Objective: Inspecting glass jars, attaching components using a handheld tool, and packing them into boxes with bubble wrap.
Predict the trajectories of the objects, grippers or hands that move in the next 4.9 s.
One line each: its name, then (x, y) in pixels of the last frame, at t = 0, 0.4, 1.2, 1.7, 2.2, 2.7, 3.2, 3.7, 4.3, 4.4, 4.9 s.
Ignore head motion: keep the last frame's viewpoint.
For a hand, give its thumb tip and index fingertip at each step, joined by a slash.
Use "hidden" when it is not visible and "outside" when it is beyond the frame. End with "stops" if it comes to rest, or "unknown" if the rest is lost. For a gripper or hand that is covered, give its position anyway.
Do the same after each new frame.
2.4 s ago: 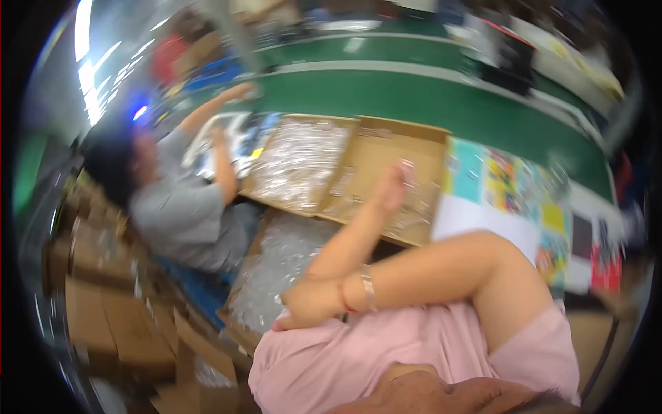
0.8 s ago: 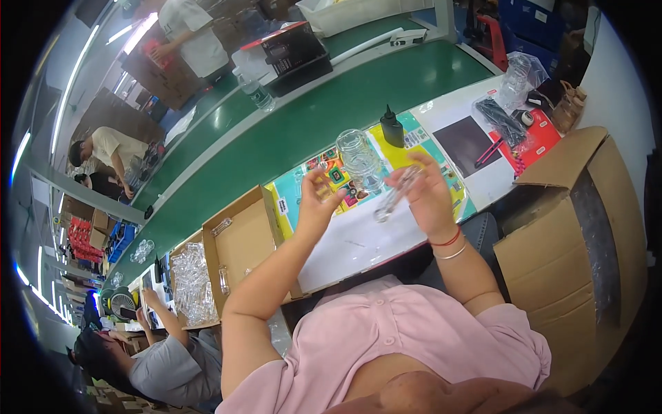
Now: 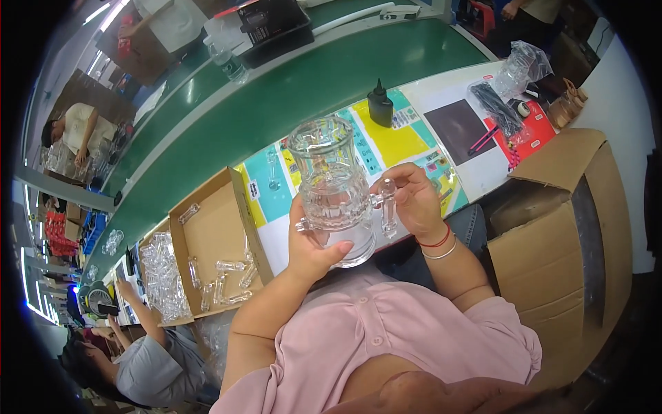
clear glass jar: (331, 191) (324, 212) (273, 295) (240, 292) (282, 365) (258, 385) (265, 371) (191, 246) (209, 249) (211, 253) (189, 265)
small clear handle: (388, 207) hidden hidden (287, 306) hidden hidden hidden hidden hidden hidden (209, 287)
small clear handle: (273, 168) (273, 168) (273, 168) (273, 168) (273, 168) (273, 168) (273, 168) (273, 168) (256, 193) (253, 199) (233, 232)
left hand: (349, 244)/(311, 183) (346, 262)/(315, 199) (307, 333)/(303, 285) (279, 325)/(268, 267) (306, 381)/(275, 334) (292, 374)/(285, 355) (288, 369)/(267, 324) (215, 307)/(193, 268) (211, 267)/(234, 251) (217, 266)/(235, 251) (211, 284)/(217, 254)
right hand: (404, 191)/(387, 172) (383, 226)/(381, 201) (292, 276)/(276, 272) (264, 233)/(241, 263) (294, 325)/(272, 303) (306, 368)/(267, 356) (271, 326)/(255, 326) (229, 281)/(223, 232) (279, 167)/(276, 139) (281, 167)/(275, 142) (242, 204)/(235, 203)

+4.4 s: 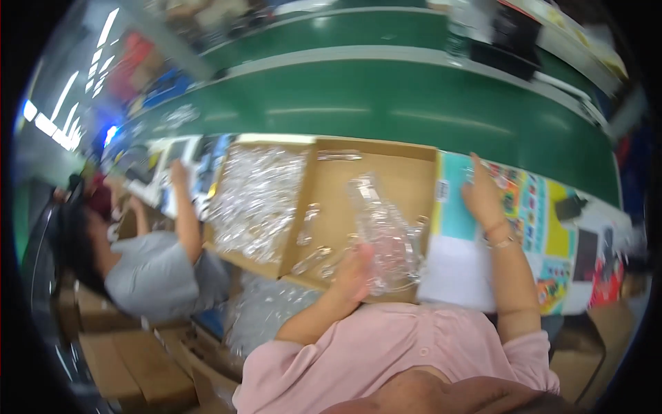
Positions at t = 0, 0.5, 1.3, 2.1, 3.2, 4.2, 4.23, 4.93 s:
clear glass jar: (383, 236) (405, 277) (455, 333) outside (490, 298) (395, 107) stops
small clear handle: hidden (369, 283) (396, 320) hidden hidden (372, 103) stops
small clear handle: (473, 224) (469, 256) (475, 297) hidden hidden (412, 102) stops
left hand: (365, 246)/(384, 235) (392, 289)/(393, 244) (423, 325)/(419, 262) (399, 383)/(438, 363) (427, 277)/(461, 252) (540, 236)/(548, 220) (548, 275)/(554, 258) (519, 377)/(522, 365)
right hand: (471, 184)/(479, 157) (490, 234)/(463, 215) (480, 296)/(469, 270) (452, 399)/(415, 376) (480, 251)/(488, 244) (486, 210)/(490, 197) (486, 209)/(490, 196) (487, 222)/(485, 209)

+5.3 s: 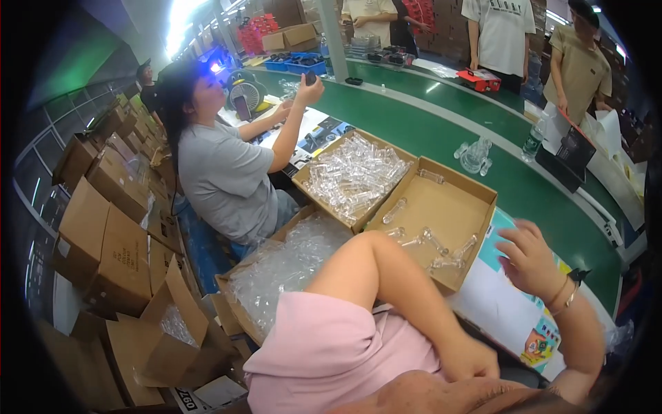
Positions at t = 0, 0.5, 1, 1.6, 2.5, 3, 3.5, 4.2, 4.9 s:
left hand: (467, 402)/(474, 396) (473, 353)/(478, 351) (522, 283)/(530, 287) unknown
right hand: (505, 261)/(500, 247) (286, 317)/(299, 315) outside/(375, 407) unknown

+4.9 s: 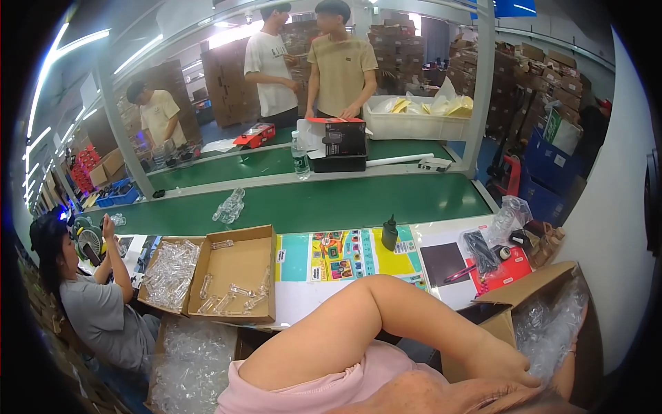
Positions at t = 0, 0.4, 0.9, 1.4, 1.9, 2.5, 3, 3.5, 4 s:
clear glass jar: hidden (568, 298) (482, 148) (313, 117) (269, 132) (361, 130) (352, 256) (354, 262) (354, 262)
clear glass jar: hidden (537, 334) (456, 223) (314, 161) (289, 179) (303, 192) (280, 176) (205, 182) (288, 272)
clear glass jar: hidden (511, 364) (424, 289) (313, 202) (304, 215) (302, 220) (290, 202) (282, 204) (282, 204)
clear glass jar: hidden (484, 386) (392, 341) (310, 237) (305, 245) (300, 247) (303, 239) stops
clear plastic bag: hidden (570, 293) (479, 135) (312, 108) (269, 125) (359, 140) (350, 252) (416, 206) (390, 276)
clear plastic bag: hidden hidden (449, 221) (310, 159) (284, 175) (301, 184) (289, 172) (196, 180) (275, 271)
clear plastic bag: hidden hidden (391, 341) (309, 236) (305, 251) (299, 250) (302, 244) stops
left hand: (493, 396)/(513, 387) (422, 407)/(463, 396) (357, 356)/(397, 315) (316, 265)/(308, 234) (295, 228)/(282, 183) (299, 231)/(280, 183) (290, 188)/(271, 135) (162, 152)/(177, 130) (251, 277)/(249, 258)
right hand: (590, 290)/(574, 287) (595, 279)/(576, 270) (517, 161)/(479, 142) (301, 141)/(312, 110) (268, 148)/(280, 101) (400, 100)/(397, 83) (363, 239)/(356, 234) (442, 198)/(443, 180) (388, 281)/(393, 272)

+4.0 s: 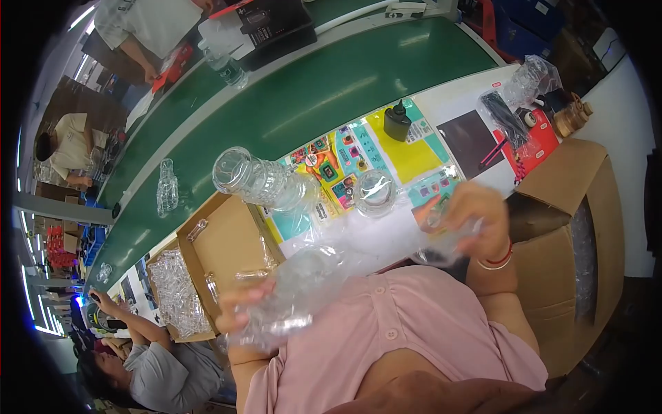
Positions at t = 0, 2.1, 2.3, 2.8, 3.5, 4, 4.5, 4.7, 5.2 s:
clear glass jar: (374, 195) (374, 195) (374, 195) (374, 195) (374, 195) (378, 194) (398, 151) stops
clear glass jar: (300, 285) (323, 252) stops
clear glass jar: (248, 176) (126, 199) (172, 174) (244, 190) (241, 191) (241, 191) (241, 191) (265, 188) (277, 192)
clear glass jar: (293, 194) (293, 194) (293, 194) (293, 194) (293, 194) (324, 166) (331, 160) stops
clear plastic bag: (450, 233) (418, 177) (405, 123) (446, 102) (446, 191) (422, 229) (418, 208) (421, 207) (353, 280)
clear plastic bag: (284, 300) hidden hidden (446, 102) (446, 191) (422, 229) (418, 208) (421, 207) (353, 280)
clear plastic bag: (300, 207) (300, 207) (300, 207) (426, 83) (453, 192) (431, 231) (423, 208) (426, 207) (369, 271)
left hand: (262, 328)/(241, 315) (56, 269)/(57, 217) (155, 174)/(136, 157) (246, 195)/(236, 166) (271, 220)/(233, 147) (317, 180)/(312, 135) (244, 196)/(226, 156) (264, 202)/(248, 167) (344, 315)/(299, 226)
right hand: (452, 246)/(451, 223) (397, 202)/(405, 134) (307, 186)/(284, 143) (508, 15)/outside (469, 155)/(489, 163) (395, 220)/(388, 165) (405, 164)/(408, 128) (422, 165)/(426, 134) (387, 316)/(402, 296)

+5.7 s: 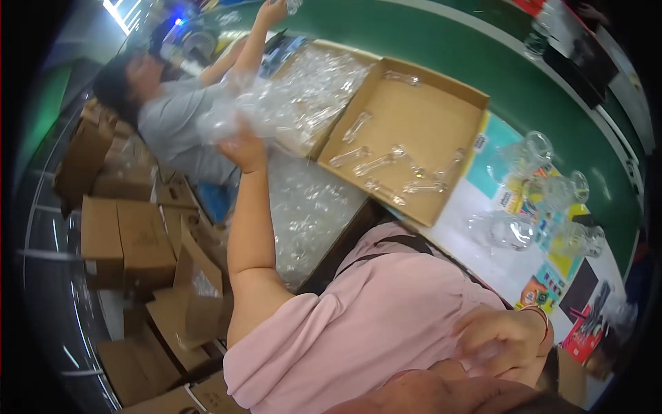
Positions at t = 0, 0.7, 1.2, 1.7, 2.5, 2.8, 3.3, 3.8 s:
left hand: (247, 127)/(231, 126) (342, 240)/(343, 235) (328, 230)/(335, 220) unknown
right hand: (489, 394)/(477, 376) (471, 354)/(491, 319) (527, 281)/(566, 261) (296, 287)/(290, 236) (231, 339)/(229, 327) (268, 267)/(265, 234) (250, 347)/(242, 322) (281, 366)/(272, 350)

